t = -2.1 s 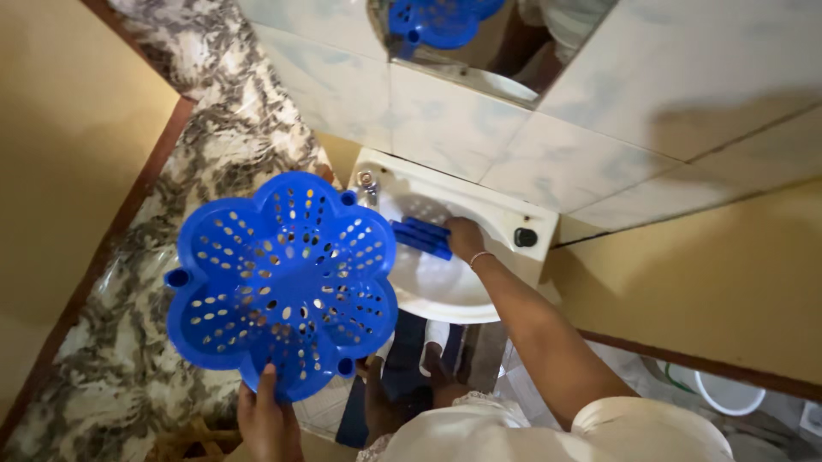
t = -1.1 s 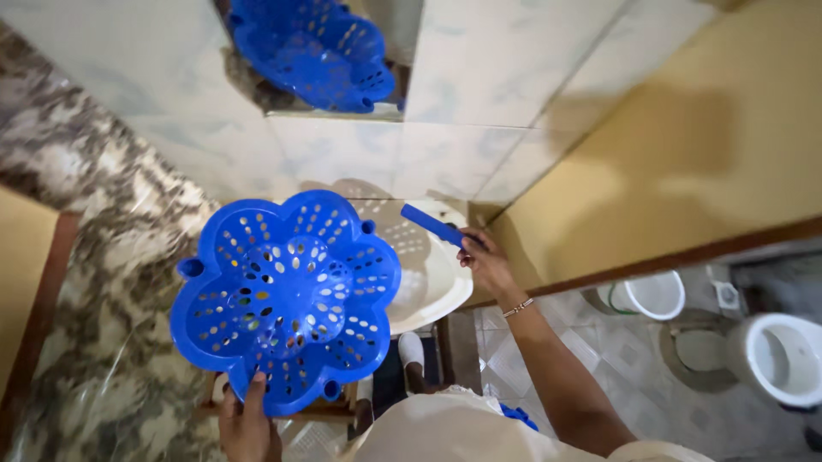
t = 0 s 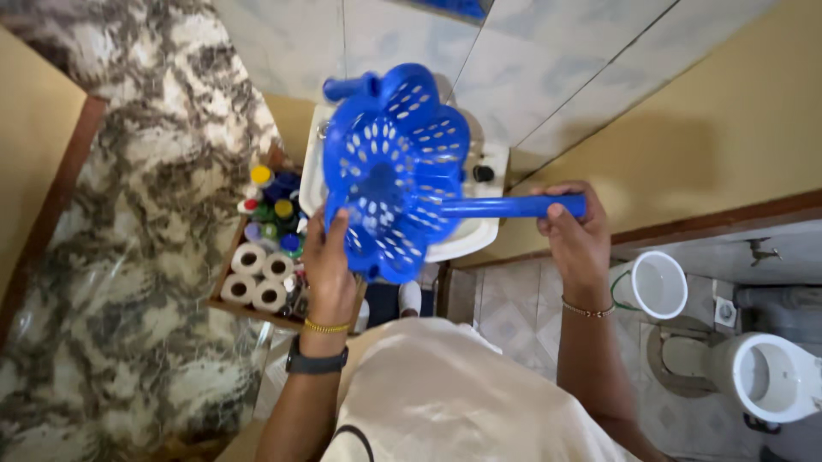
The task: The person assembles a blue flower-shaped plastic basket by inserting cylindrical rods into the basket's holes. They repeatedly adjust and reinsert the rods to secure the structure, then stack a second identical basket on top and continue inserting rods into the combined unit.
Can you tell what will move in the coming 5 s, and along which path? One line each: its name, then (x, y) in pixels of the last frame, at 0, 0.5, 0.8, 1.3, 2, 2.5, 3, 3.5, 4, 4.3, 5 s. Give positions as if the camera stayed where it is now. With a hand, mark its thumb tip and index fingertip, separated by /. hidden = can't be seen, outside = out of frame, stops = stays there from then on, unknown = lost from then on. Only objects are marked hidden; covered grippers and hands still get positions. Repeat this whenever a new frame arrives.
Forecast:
blue flower-shaped plastic basket: (392, 177) (413, 166) (431, 191) (429, 184) (428, 192) (436, 199) (442, 207) (439, 203) (446, 205) (440, 204) (439, 201)
blue plastic rod: (511, 207) (543, 225) (534, 259) (506, 256) (490, 271) (496, 284) (505, 285) (531, 276) (430, 241) (409, 252) (397, 255)
left hand: (346, 215)/(343, 200) (339, 201)/(345, 192) (348, 206)/(362, 196) (395, 237)/(375, 204) (383, 221)/(372, 207) (401, 252)/(392, 224) (413, 266)/(397, 228) (406, 275)/(394, 238) (404, 269)/(391, 245) (402, 266)/(396, 249) (404, 264)/(399, 254)
right hand: (554, 204)/(557, 190) (515, 215)/(534, 208) (512, 214)/(518, 213) (501, 220)/(505, 215) (488, 235)/(488, 233) (497, 244)/(497, 245) (507, 244)/(506, 248) (529, 235)/(530, 240) (435, 243)/(445, 231) (416, 254)/(426, 240) (403, 269)/(399, 257)

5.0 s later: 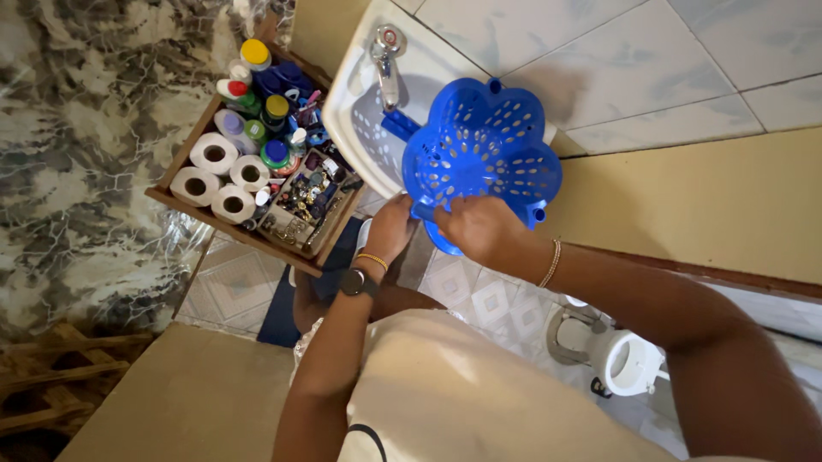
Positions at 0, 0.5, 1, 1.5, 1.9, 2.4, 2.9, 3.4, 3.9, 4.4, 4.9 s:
blue flower-shaped plastic basket: (479, 163) (479, 162) (479, 161) (480, 164) (477, 164) (479, 170) (492, 175) (501, 177) (491, 174) (490, 183) (482, 175)
blue plastic rod: (439, 214) (434, 212) (435, 212) (432, 212) (435, 218) (442, 223) (422, 228) (438, 217) (444, 214) (424, 220) (435, 217)
left hand: (416, 216)/(414, 204) (414, 220)/(414, 206) (410, 217)/(414, 203) (410, 219)/(416, 204) (412, 220)/(411, 208) (410, 223)/(407, 204) (412, 231)/(409, 198) (475, 219)/(458, 222) (475, 232)/(466, 226) (358, 208)/(356, 206) (426, 232)/(421, 205)
right hand: (444, 233)/(443, 218) (442, 233)/(443, 209) (449, 224)/(452, 214) (461, 243)/(438, 227) (446, 209)/(454, 233) (478, 225)/(436, 223) (421, 244)/(441, 201) (430, 226)/(442, 200) (425, 230)/(434, 201) (422, 243)/(435, 204) (418, 234)/(430, 199)

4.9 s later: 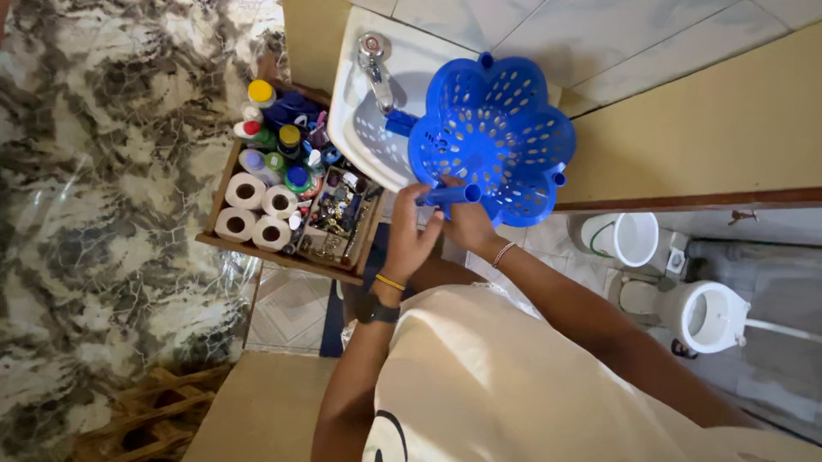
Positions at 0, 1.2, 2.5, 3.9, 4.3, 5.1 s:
blue flower-shaped plastic basket: (489, 141) (486, 139) (482, 128) (551, 157) (551, 157) (505, 169)
blue plastic rod: (448, 195) (437, 191) (463, 229) stops
blue plastic rod: (402, 119) (402, 119) (356, 139) (513, 141) (546, 170) (649, 203)
blue plastic rod: (398, 127) (398, 127) hidden (484, 129) (509, 163) (509, 163)
left hand: (440, 212)/(429, 187) (429, 175)/(436, 174) (342, 151)/(335, 147) (505, 177)/(505, 169) (549, 192)/(559, 187) (539, 246)/(550, 198)
right hand: (442, 216)/(445, 179) (426, 218)/(433, 180) (459, 202)/(479, 159) (476, 151)/(489, 122) (559, 140)/(534, 140) (661, 207)/(688, 195)

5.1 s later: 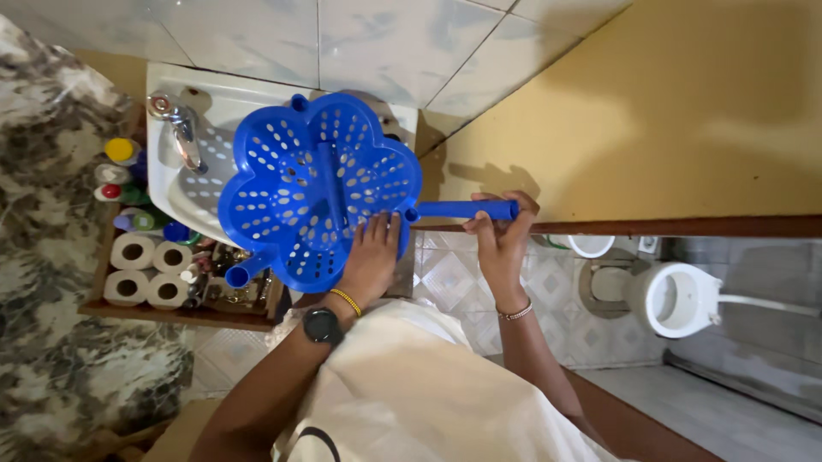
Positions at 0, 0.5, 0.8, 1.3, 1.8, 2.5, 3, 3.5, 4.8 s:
blue flower-shaped plastic basket: (319, 193) (329, 186) (329, 188) (330, 188) (327, 190) (326, 189) (325, 192) (332, 185) (337, 184)
blue plastic rod: (467, 209) (436, 217) (420, 223) (416, 217) (406, 219) (408, 214) (403, 218) (408, 219) (418, 209)
left hand: (395, 266)/(393, 214) (393, 250)/(399, 217) (397, 248)/(401, 217) (399, 247)/(403, 216) (400, 248)/(402, 217) (398, 247)/(400, 216) (399, 246)/(401, 217) (408, 247)/(407, 216) (412, 242)/(411, 211)
right hand: (480, 212)/(504, 195) (455, 221)/(471, 205) (444, 227)/(455, 211) (446, 217)/(452, 198) (429, 221)/(443, 203) (443, 197)/(451, 208) (432, 197)/(439, 201) (444, 224)/(456, 211) (451, 212)/(461, 201)

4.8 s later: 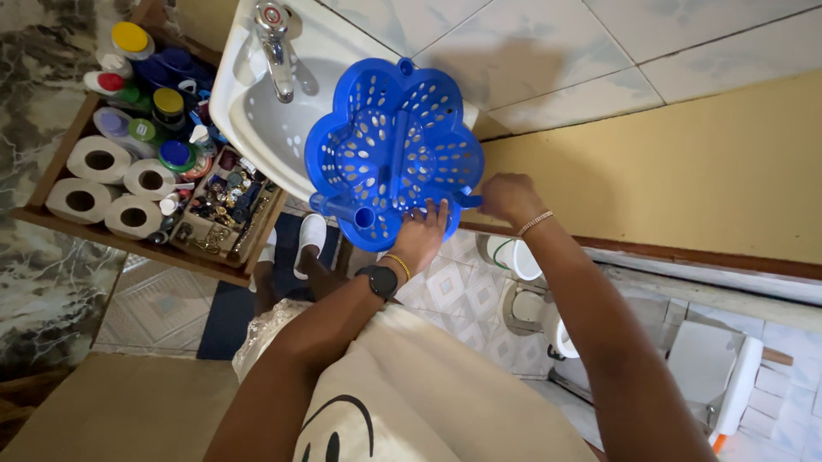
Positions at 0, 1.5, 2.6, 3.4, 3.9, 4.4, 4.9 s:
blue flower-shaped plastic basket: (394, 153) (403, 150) (419, 149) (417, 169) (417, 169) (360, 140) (355, 137)
blue plastic rod: (477, 200) (493, 201) (476, 183) stops
blue plastic rod: (398, 154) (398, 154) (398, 154) (422, 166) (542, 150) (447, 66) (416, 19)
left hand: (434, 228)/(441, 200) (430, 225)/(440, 195) (416, 233)/(411, 208) (370, 197)/(379, 189) (419, 204)/(413, 159) (320, 64)/(300, 39) (314, 46)/(304, 10)
right hand: (481, 211)/(492, 203) (480, 179)/(480, 192) (407, 165)/(413, 161) (407, 178)/(401, 168) (543, 143)/(548, 130) (441, 68)/(452, 56) (416, 12)/(430, 9)

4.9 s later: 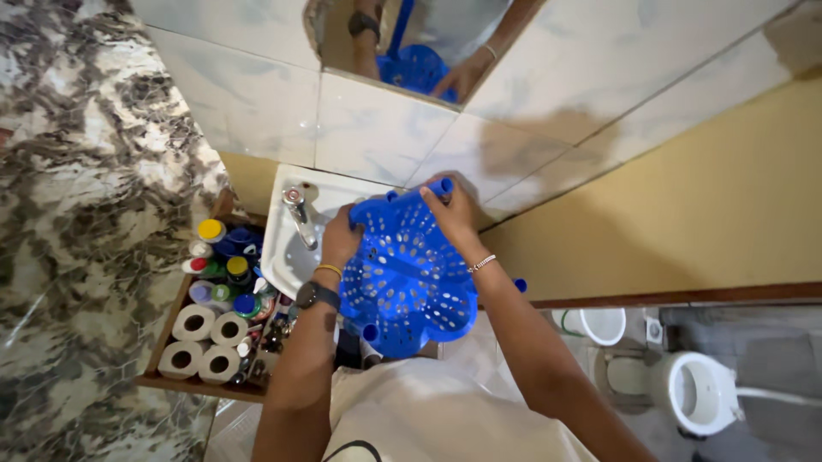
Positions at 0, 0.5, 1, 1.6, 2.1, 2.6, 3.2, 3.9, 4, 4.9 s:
blue plastic rod: (424, 194) (417, 183) (410, 181) (407, 176) (408, 177) (405, 178) (392, 192) (398, 193) (399, 189) (390, 190)
right hand: (423, 189)/(432, 183) (412, 180)/(421, 177) (405, 189)/(406, 175) (396, 178)/(408, 172) (396, 163)/(402, 174) (399, 155)/(400, 166) (400, 189)/(408, 189) (409, 189)/(415, 188) (412, 189)/(417, 190) (389, 194)/(399, 181)

